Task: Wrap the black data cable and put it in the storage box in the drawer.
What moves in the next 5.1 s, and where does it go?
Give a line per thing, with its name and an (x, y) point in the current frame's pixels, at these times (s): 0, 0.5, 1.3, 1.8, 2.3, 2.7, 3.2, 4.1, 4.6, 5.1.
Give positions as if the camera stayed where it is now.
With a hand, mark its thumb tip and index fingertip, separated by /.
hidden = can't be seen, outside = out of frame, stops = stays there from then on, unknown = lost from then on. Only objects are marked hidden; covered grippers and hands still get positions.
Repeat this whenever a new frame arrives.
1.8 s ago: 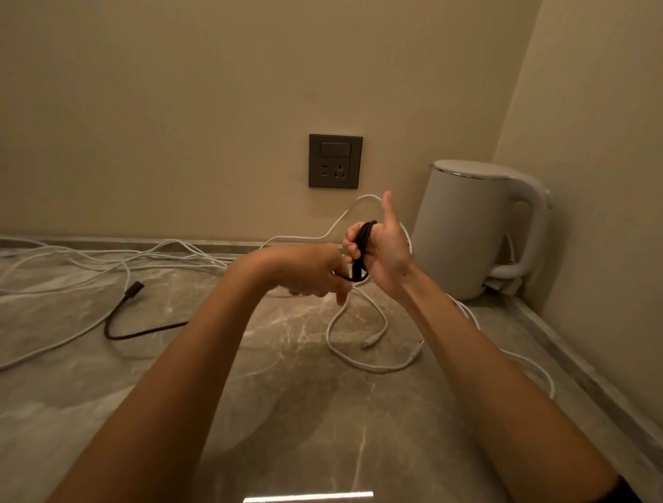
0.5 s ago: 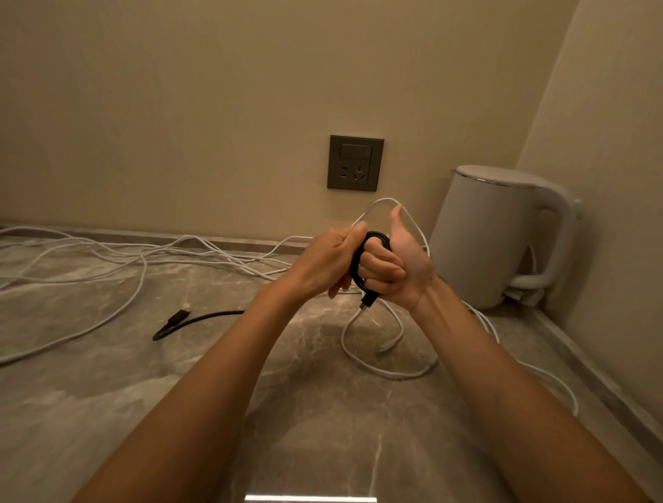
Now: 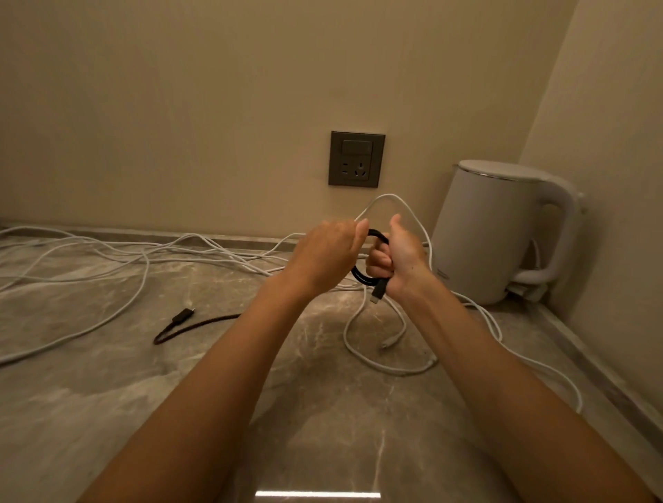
black data cable: (369, 272) (369, 266) (342, 230) (380, 216) (380, 233) (352, 278) (381, 233) (380, 219) (357, 278) (365, 243)
left hand: (365, 216)/(359, 243) (364, 223)/(355, 236) (327, 199)/(322, 213) (364, 226)/(365, 248) (346, 256)/(343, 271) (341, 236)/(331, 244) (370, 225)/(369, 242) (353, 240)/(349, 263) (333, 237)/(325, 249) (362, 216)/(355, 224)
right hand: (394, 211)/(380, 239) (396, 199)/(370, 235) (358, 212)/(352, 228) (398, 202)/(393, 209) (387, 209)/(393, 213) (350, 254)/(352, 259) (387, 221)/(378, 228) (391, 207)/(393, 208) (357, 256)/(356, 257) (370, 228)/(365, 237)

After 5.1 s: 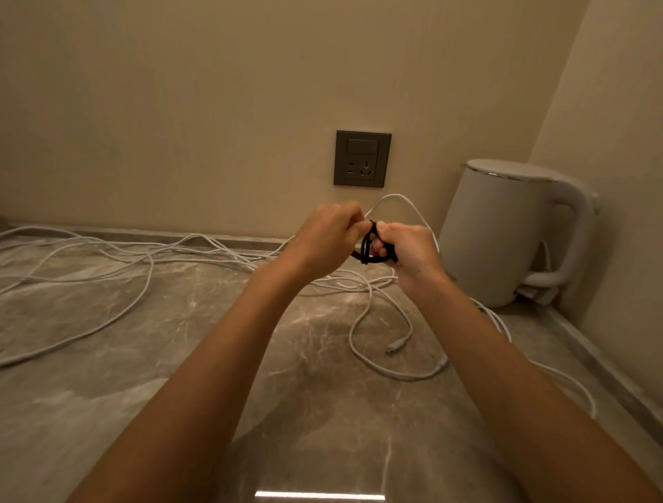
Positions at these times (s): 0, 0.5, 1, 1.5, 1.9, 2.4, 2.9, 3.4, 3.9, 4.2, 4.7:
black data cable: (370, 244) (391, 216) (385, 222) (370, 229) (374, 237) (377, 241) (376, 249) (377, 248) (372, 250) stops
left hand: (367, 217)/(359, 224) (376, 245)/(376, 253) (371, 239)/(371, 214) (372, 220)/(367, 231) (360, 226)/(363, 224) (373, 245)/(369, 211) (368, 236)/(365, 208) (358, 245)/(366, 224) (352, 235)/(357, 231) (366, 245)/(362, 235) (355, 235)/(353, 243)
right hand: (375, 228)/(370, 237) (407, 208)/(403, 205) (385, 222)/(368, 218) (376, 209)/(350, 231) (379, 207)/(352, 235) (383, 217)/(357, 240) (377, 225)/(358, 238) (368, 223)/(360, 240) (368, 221)/(352, 250) (368, 226)/(352, 252) (369, 229)/(349, 256)

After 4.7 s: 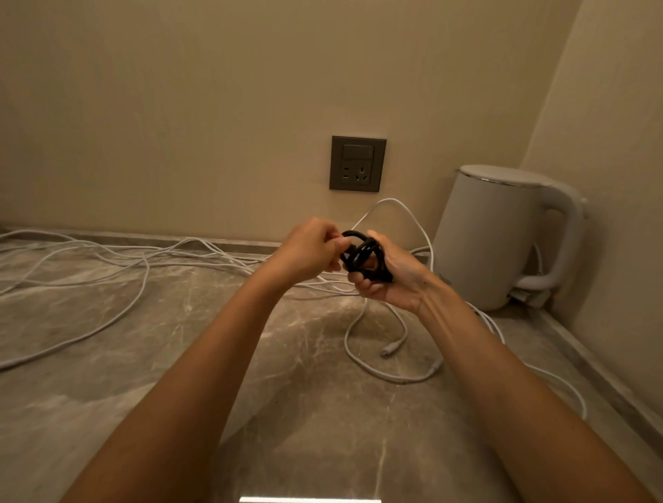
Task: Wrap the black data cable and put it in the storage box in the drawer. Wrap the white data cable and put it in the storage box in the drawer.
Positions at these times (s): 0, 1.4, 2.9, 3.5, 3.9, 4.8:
right hand: (364, 233)/(343, 259) (367, 223)/(356, 246) unknown

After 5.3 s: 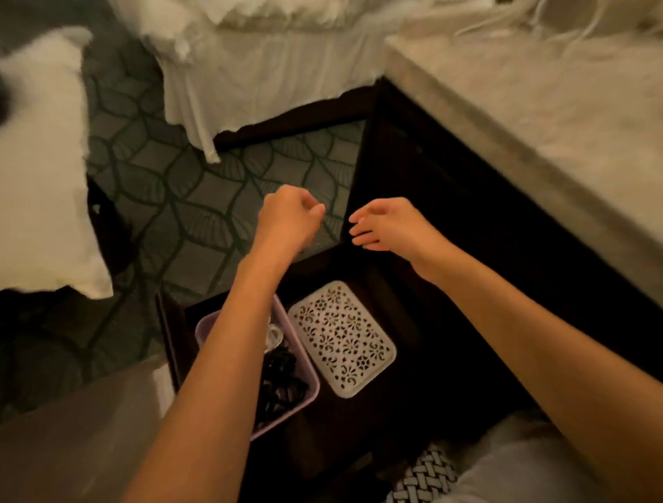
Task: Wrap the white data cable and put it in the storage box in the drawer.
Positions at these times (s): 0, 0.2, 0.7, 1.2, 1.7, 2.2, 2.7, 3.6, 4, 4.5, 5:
left hand: (317, 208)/(320, 215) (430, 135)/(434, 151) outside outside unknown
right hand: (356, 225)/(342, 230) (486, 167)/(466, 163) outside unknown

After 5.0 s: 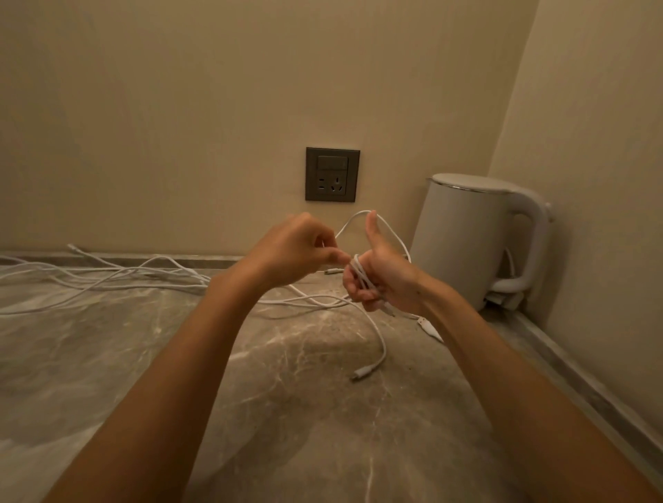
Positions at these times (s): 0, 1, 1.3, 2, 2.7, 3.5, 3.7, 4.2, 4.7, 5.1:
white data cable: (360, 272) (396, 259) (383, 260) (369, 274) (364, 278) (348, 239) (372, 232) (366, 229) (359, 248) (341, 287)
left hand: (350, 255)/(341, 264) (375, 304)/(370, 314) (373, 288)/(364, 300) (365, 248)/(363, 258) (361, 238)/(356, 258) (325, 203)/(327, 221) (363, 221)/(365, 238) (355, 248)/(353, 270) (347, 276)/(335, 293) (323, 242)/(320, 257)
right hand: (370, 213)/(354, 288) (441, 209)/(402, 227) (416, 203)/(368, 253) (378, 215)/(377, 281) (387, 222)/(368, 255) (370, 221)/(361, 244) (392, 214)/(380, 233) (386, 209)/(383, 218) (367, 222)/(379, 235) (333, 262)/(337, 277)

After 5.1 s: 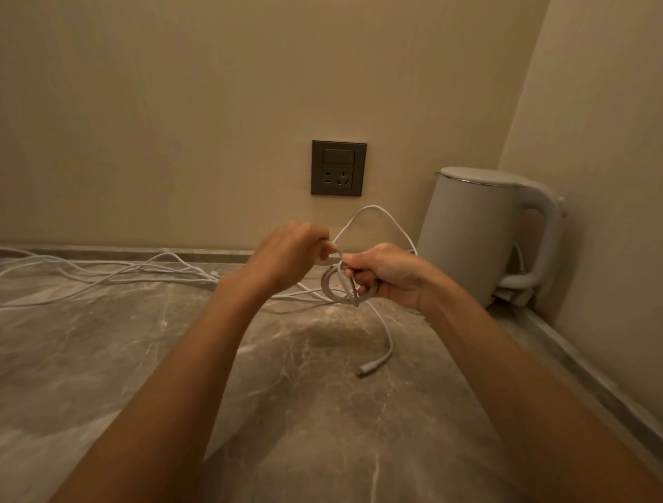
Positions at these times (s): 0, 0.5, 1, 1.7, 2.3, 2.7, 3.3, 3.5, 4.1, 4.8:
white data cable: (347, 282) (375, 232) (373, 224) (349, 277) (385, 214) (382, 207) (377, 221) (361, 228) (365, 244) (368, 248)
left hand: (329, 236)/(326, 251) (368, 226)/(364, 255) (358, 244)/(351, 267) (334, 238)/(327, 248) (368, 230)/(370, 237) (359, 235)/(358, 239) (380, 226)/(367, 231) (365, 217)/(362, 225) (348, 247)/(352, 238) (359, 240)/(361, 235)
right hand: (339, 257)/(344, 272) (390, 218)/(380, 226) (390, 208)/(389, 210) (347, 255)/(348, 265) (401, 201)/(387, 204) (397, 197)/(383, 194) (363, 225)/(360, 224) (372, 216)/(349, 226) (372, 216)/(353, 242) (363, 225)/(356, 238)

